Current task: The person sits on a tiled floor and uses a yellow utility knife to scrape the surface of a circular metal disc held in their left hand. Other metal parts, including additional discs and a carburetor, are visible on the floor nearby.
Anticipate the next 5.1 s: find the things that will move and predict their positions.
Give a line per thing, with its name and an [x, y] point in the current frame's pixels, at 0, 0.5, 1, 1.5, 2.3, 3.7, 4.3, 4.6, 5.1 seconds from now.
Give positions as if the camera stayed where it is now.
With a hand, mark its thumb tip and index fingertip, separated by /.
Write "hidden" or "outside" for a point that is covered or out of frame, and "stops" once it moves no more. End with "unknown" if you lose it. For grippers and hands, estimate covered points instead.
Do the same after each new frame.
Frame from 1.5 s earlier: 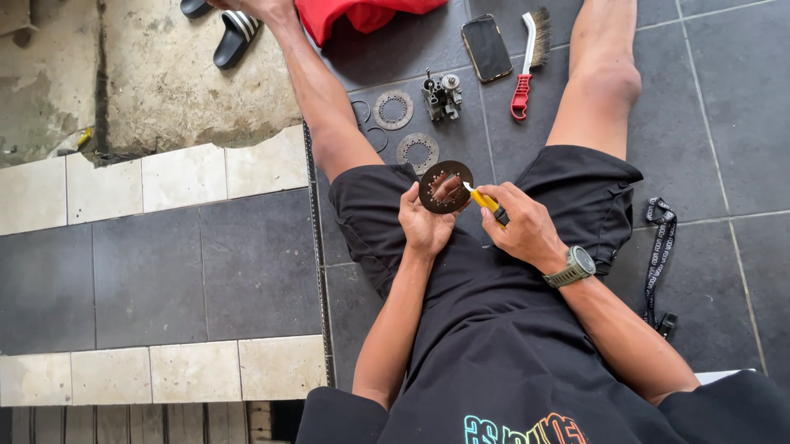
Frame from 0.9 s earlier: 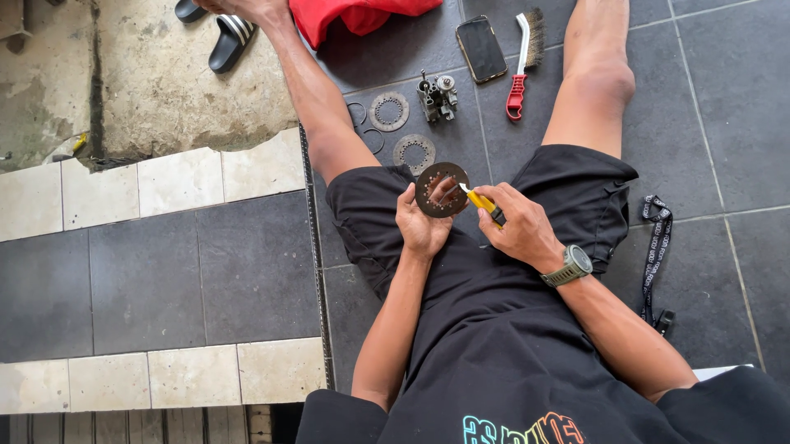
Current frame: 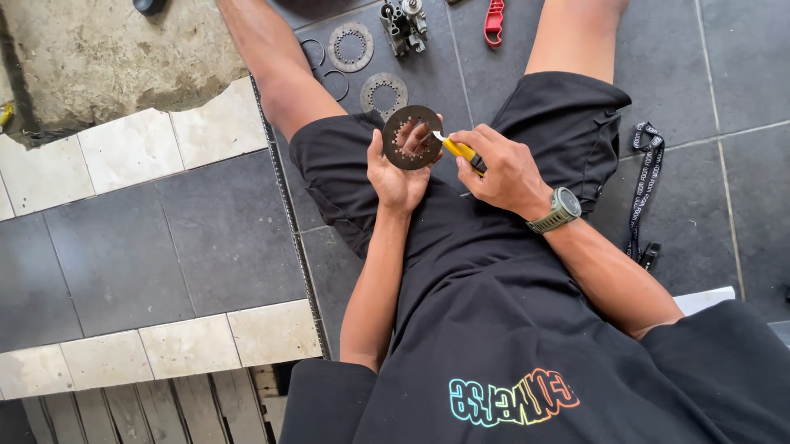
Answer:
left hand: [372, 130]/[417, 113] [372, 130]/[417, 112] [374, 131]/[418, 113] [378, 133]/[416, 114] [377, 130]/[414, 116] [383, 127]/[419, 115] [383, 128]/[421, 116] [385, 127]/[423, 122] [390, 128]/[424, 114]

